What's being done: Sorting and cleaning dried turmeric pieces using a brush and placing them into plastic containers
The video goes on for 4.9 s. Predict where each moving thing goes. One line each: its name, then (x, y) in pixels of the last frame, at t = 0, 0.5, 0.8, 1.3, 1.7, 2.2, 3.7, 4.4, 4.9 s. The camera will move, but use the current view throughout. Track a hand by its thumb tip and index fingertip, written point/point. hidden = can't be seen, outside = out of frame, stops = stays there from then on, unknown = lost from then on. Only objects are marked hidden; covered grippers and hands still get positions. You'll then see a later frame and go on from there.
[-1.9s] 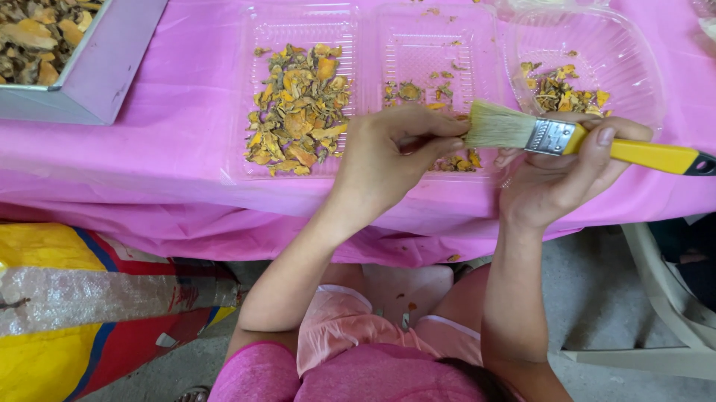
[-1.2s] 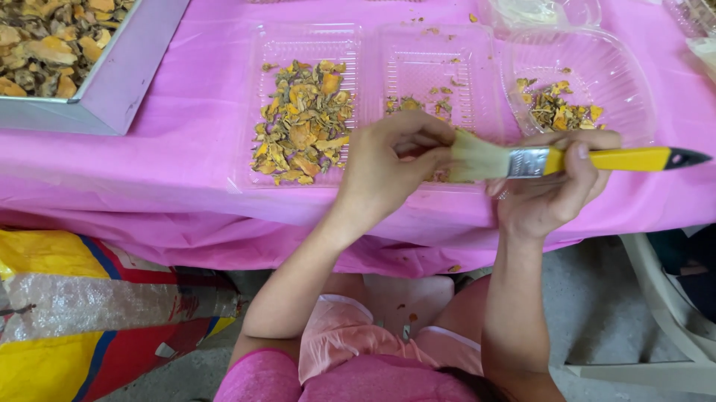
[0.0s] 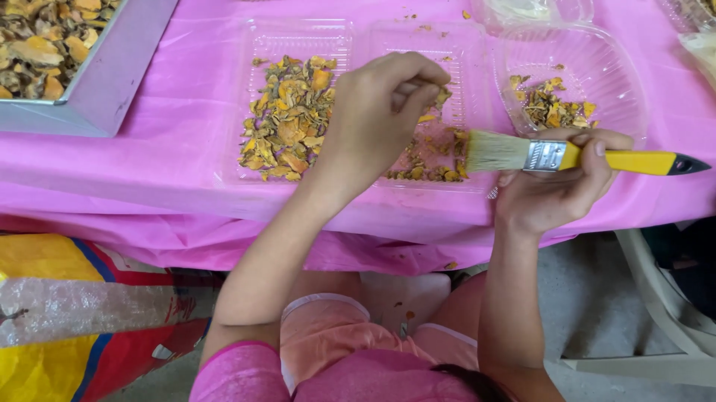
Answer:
yellow-handled paintbrush: (576, 157) (567, 153) (567, 150) (565, 151) (562, 151) (561, 154) (568, 143) (553, 152) (565, 144)
broad orange turmeric slice: (291, 131) (291, 131) (291, 131) (291, 131) (291, 131) (298, 107) (440, 123) (445, 121) (454, 132)
left hand: (430, 92)/(447, 87) (260, 132)/(256, 114) (265, 157)/(258, 132) (286, 138)/(282, 130) (268, 124)/(278, 98) (285, 114)/(285, 116) (422, 132)/(413, 114) (443, 144)/(438, 109) (453, 159)/(446, 119)
right hand: (597, 146)/(584, 148) (592, 140)/(581, 146) (589, 140)/(587, 142) (586, 138)/(581, 140) (584, 139)/(579, 143) (582, 141)/(579, 144) (571, 137)/(559, 136) (565, 145)/(556, 138) (581, 137)/(565, 137)

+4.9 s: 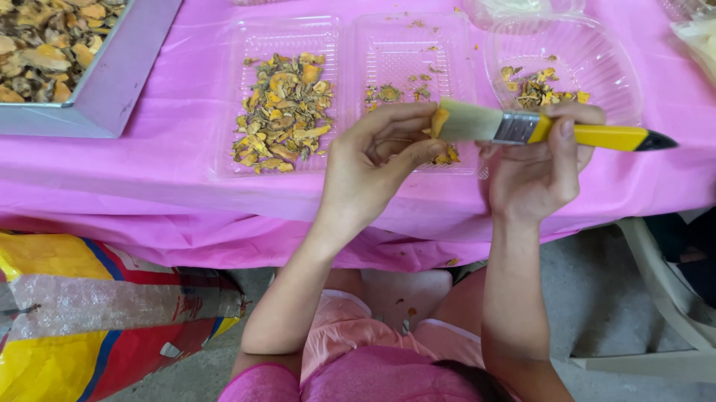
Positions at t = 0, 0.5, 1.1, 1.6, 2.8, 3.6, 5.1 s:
yellow-handled paintbrush: (550, 130) (548, 123) (564, 129) (566, 139) (540, 137) (502, 145) (554, 135)
broad orange turmeric slice: (440, 121) (434, 125) (417, 67) (421, 115) stops
curled yellow turmeric slice: (284, 84) (284, 84) (284, 84) (284, 84) (286, 82) (413, 89) (429, 89)
left hand: (441, 148)/(433, 109) (435, 149)/(429, 110) (426, 90)/(416, 56) (262, 129)/(251, 108) (277, 99)/(276, 96) (394, 106)/(403, 93) (422, 110)/(420, 100)
right hand: (565, 122)/(550, 123) (556, 117)/(546, 116) (592, 116)/(568, 119) (588, 122)/(569, 129) (556, 125)/(541, 127) (504, 127)/(508, 118) (560, 128)/(558, 119)

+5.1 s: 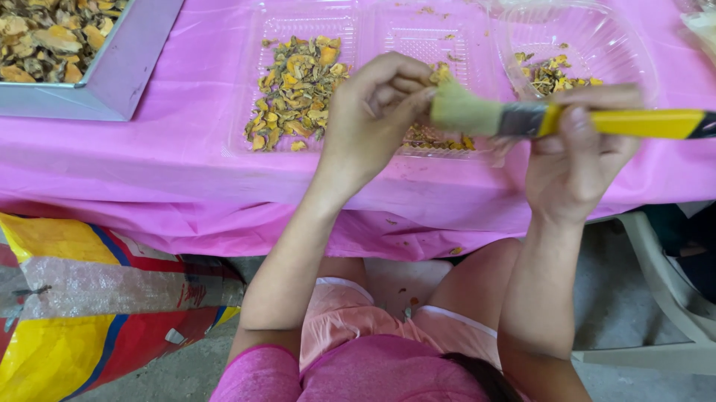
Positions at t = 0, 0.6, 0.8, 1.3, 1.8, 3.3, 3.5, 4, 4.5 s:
yellow-handled paintbrush: (568, 121) (595, 165) (569, 143) (566, 144) (512, 135) (557, 120) (575, 116) (566, 127) (552, 137)
oblong orange turmeric slice: hidden hidden hidden hidden hidden (433, 85) (444, 97) (433, 105) (444, 98)
left hand: (434, 96)/(432, 85) (339, 51)/(332, 31) (318, 68)/(302, 51) (305, 71)/(302, 32) (314, 75)/(313, 62) (407, 109)/(422, 90) (417, 115)/(433, 94) (413, 121)/(425, 100) (424, 119)/(436, 103)
right hand: (575, 114)/(573, 105) (610, 152)/(597, 146) (573, 130)/(561, 132) (564, 130)/(552, 132) (504, 125)/(497, 129) (566, 103)/(560, 107) (586, 108)/(582, 109) (571, 119)/(570, 115) (566, 123)/(559, 117)

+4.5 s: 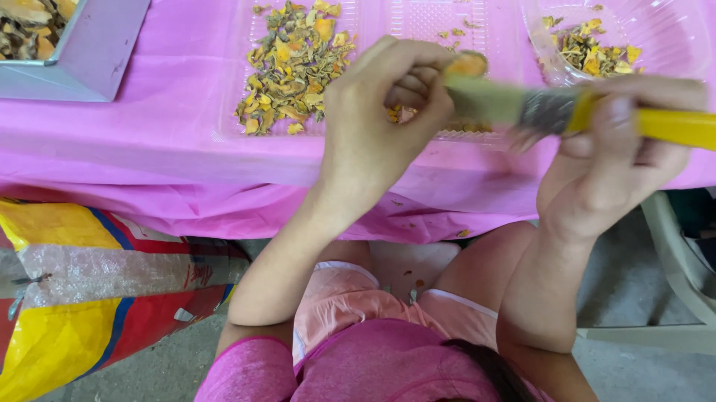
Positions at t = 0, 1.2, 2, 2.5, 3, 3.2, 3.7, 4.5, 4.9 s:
yellow-handled paintbrush: (599, 116) (619, 103) (664, 85) (643, 102) (688, 109) (670, 94) (610, 100) (611, 107) (618, 112)
oblong orange turmeric slice: (465, 67) (472, 55) (480, 67) (486, 43) (451, 79) stops
bright orange turmeric slice: (323, 29) (323, 29) (323, 29) (323, 29) (323, 29) (323, 29) (323, 29) (324, 23) (379, 19)
left hand: (442, 94)/(458, 74) (443, 86)/(459, 67) (464, 71)/(476, 53) (468, 48)/(481, 28) (343, 39)/(343, 27) (291, 101)/(276, 69) (284, 82)/(281, 76) (318, 27)/(320, 18) (316, 18)/(330, 12)
right hand: (620, 99)/(607, 91) (644, 83)/(629, 74) (687, 70)/(664, 67) (669, 83)/(642, 82) outside/(680, 98) (701, 87)/(664, 83) (632, 90)/(627, 93) (633, 94)/(620, 98) (624, 95)/(612, 104)

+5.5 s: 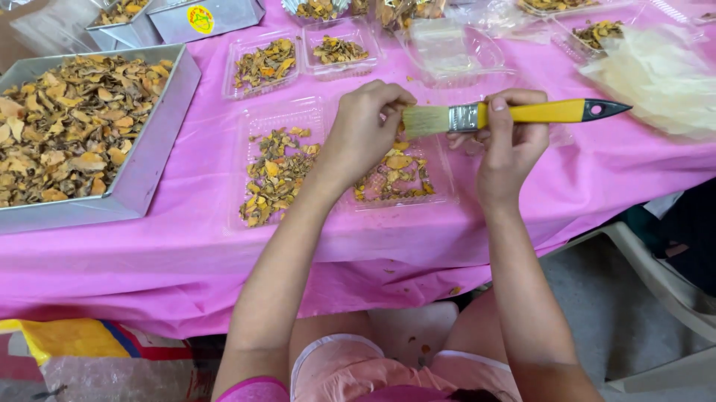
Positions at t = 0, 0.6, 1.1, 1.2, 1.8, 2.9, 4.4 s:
yellow-handled paintbrush: (503, 115) (474, 55) (462, 71) (462, 78) (454, 83) (455, 91) (474, 81)
bright orange turmeric slice: (401, 123) (374, 87) (365, 97) (366, 101) (371, 91) (378, 99) (376, 88)
left hand: (399, 116)/(412, 103) (368, 86)/(382, 75) (362, 93)/(371, 81) (362, 97)/(369, 83) (370, 100)/(372, 82) (373, 104)/(379, 90) (370, 87)/(377, 69)
right hand: (495, 97)/(489, 101) (467, 35)/(467, 33) (463, 51)/(460, 46) (467, 55)/(463, 49) (451, 68)/(449, 65) (453, 70)/(449, 79) (482, 66)/(470, 73)

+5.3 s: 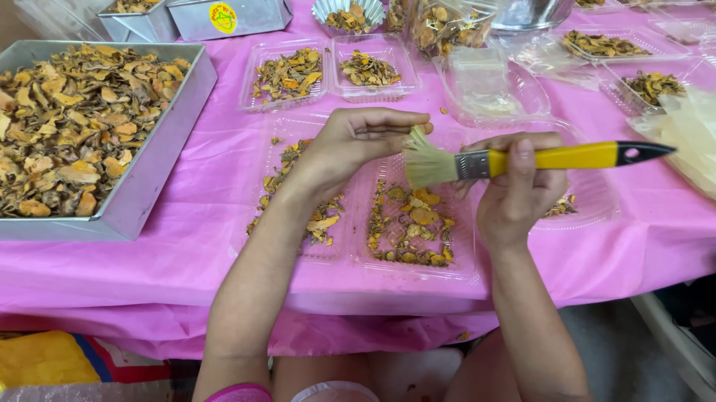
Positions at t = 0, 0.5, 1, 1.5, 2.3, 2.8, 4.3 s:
yellow-handled paintbrush: (520, 161) (563, 158) (528, 185) (534, 182) (520, 154) (513, 150) (521, 153)
left hand: (412, 148)/(425, 119) (402, 142)/(423, 122) (313, 157)/(312, 157) (319, 134)/(322, 142) (392, 126)/(399, 115) (402, 123)/(406, 110) (407, 133)/(412, 107)
right hand: (534, 142)/(520, 149) (594, 139)/(554, 143) (561, 170)/(535, 167) (562, 167)/(535, 162) (527, 147)/(527, 135) (513, 141)/(510, 137) (523, 147)/(515, 140)

